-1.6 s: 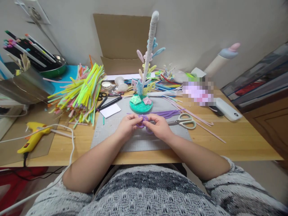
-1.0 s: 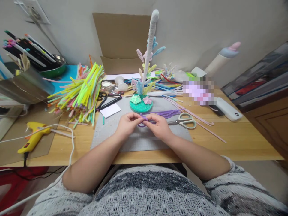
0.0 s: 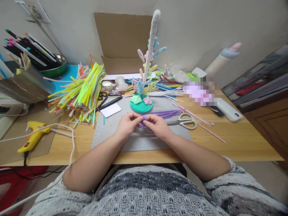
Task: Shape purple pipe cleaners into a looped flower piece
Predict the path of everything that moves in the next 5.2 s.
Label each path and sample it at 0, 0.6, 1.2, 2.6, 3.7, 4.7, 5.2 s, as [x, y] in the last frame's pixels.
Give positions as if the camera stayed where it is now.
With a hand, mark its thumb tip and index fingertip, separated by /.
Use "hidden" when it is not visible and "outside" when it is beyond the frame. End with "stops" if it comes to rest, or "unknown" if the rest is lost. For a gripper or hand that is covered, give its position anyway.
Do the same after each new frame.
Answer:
right hand: [143, 121]/[143, 123] [143, 122]/[146, 125] [144, 121]/[147, 124] [148, 121]/[145, 121] [152, 112]/[151, 112] [152, 113]/[151, 113] [147, 117]/[149, 118]

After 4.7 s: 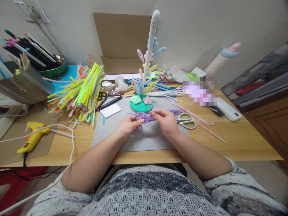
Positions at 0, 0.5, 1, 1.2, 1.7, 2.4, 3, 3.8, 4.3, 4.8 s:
purple looped pipe cleaner piece: [141, 119] [141, 117] [140, 118] [141, 118] [141, 119] [141, 119] [141, 120] [143, 121] [149, 130] [152, 123]
left hand: [146, 120]/[143, 124] [146, 119]/[143, 119] [145, 118]/[143, 120] [145, 119]/[143, 120] [146, 121]/[143, 121] [147, 119]/[144, 123] [146, 120]/[143, 124] [143, 116]/[141, 111] [149, 128]/[147, 127] [147, 124]/[143, 125]
right hand: [151, 113]/[151, 113] [147, 117]/[149, 118] [150, 115]/[148, 119] [148, 115]/[146, 117] [146, 118]/[147, 121] [146, 117]/[148, 121] [146, 117]/[147, 122] [149, 114]/[151, 120] [148, 116]/[150, 120] [187, 122]/[180, 120]

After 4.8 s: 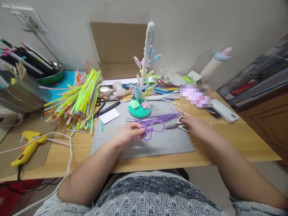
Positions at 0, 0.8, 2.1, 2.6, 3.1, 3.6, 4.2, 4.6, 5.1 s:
purple looped pipe cleaner piece: [152, 128] [142, 116] [142, 119] [142, 120] [139, 127] [137, 135] [124, 132] [136, 140] [135, 138]
white-handled scissors: [179, 125] [159, 129] [148, 131] [148, 132] [146, 139] [147, 146] [166, 138] [173, 136] [173, 136]
left hand: [147, 130]/[142, 130] [137, 119]/[134, 121] [140, 122]/[137, 124] [141, 122]/[138, 124] [138, 130]/[134, 132] [135, 137]/[131, 138] [121, 134]/[119, 131] [130, 141]/[130, 138] [129, 140]/[130, 139]
right hand: [186, 125]/[179, 123] [158, 139]/[161, 129] [147, 137]/[155, 137] [146, 137]/[154, 138] [145, 144]/[153, 145] [147, 148]/[153, 149] [170, 134]/[168, 136] [138, 120]/[139, 120] [142, 112]/[138, 115]

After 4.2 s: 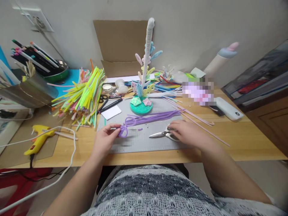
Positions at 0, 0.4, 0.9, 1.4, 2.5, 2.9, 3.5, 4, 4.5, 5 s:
purple looped pipe cleaner piece: [125, 127] [136, 135] [136, 134] [136, 133] [137, 134] [137, 134] [139, 135] [139, 117] [143, 114] [142, 114]
white-handled scissors: [166, 133] [172, 131] stops
long purple pipe cleaner: hidden hidden [163, 111] [165, 111] [174, 139] [174, 138] [174, 140] [151, 125] [153, 123] [152, 122]
left hand: [122, 130]/[121, 127] [131, 136]/[131, 133] [130, 136]/[131, 135] [131, 136]/[132, 133] [133, 140]/[136, 136] [132, 140]/[134, 138] [133, 137]/[135, 140] [139, 123]/[139, 123] [142, 118]/[142, 119] [141, 118]/[140, 119]
right hand: [170, 131]/[169, 132] [140, 117]/[140, 117] [143, 108]/[139, 111] [144, 121]/[141, 123] [144, 141]/[136, 139] [144, 140]/[140, 141] [140, 138]/[134, 134] [144, 120]/[141, 120] [144, 118]/[144, 118] [143, 119]/[142, 120]

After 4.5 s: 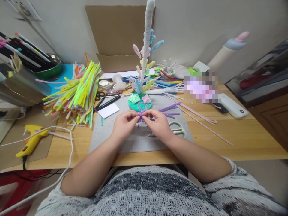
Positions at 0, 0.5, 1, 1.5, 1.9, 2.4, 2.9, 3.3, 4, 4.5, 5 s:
long purple pipe cleaner: [152, 122] [151, 121] [151, 121] [151, 121] [150, 122] [149, 127] [150, 128] [150, 128] [155, 132] [157, 135] [151, 124]
right hand: [143, 117]/[143, 117] [142, 118]/[141, 119] [141, 118]/[141, 120] [140, 116]/[139, 119] [140, 116]/[141, 120] [138, 117]/[138, 118] [138, 118]/[139, 117] [138, 118]/[140, 118] [141, 120]/[143, 122] [141, 120]/[142, 122] [143, 123]/[142, 124]

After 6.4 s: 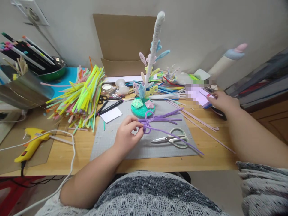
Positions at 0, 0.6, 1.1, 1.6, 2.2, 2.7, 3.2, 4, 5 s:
purple looped pipe cleaner piece: [148, 122] [148, 123] [146, 121] [143, 121] [148, 139] [149, 145] [150, 149] [147, 126] [149, 143]
long purple pipe cleaner: [176, 136] [177, 138] [177, 135] [202, 138] [179, 116] [179, 111] [178, 110] [167, 117] [176, 118]
left hand: [141, 128]/[144, 127] [142, 129]/[145, 128] [140, 126]/[142, 125] [138, 124]/[139, 124] [145, 133]/[145, 136] [148, 137]/[144, 140] [150, 141]/[145, 141] [142, 133]/[142, 136] [146, 135]/[145, 139]

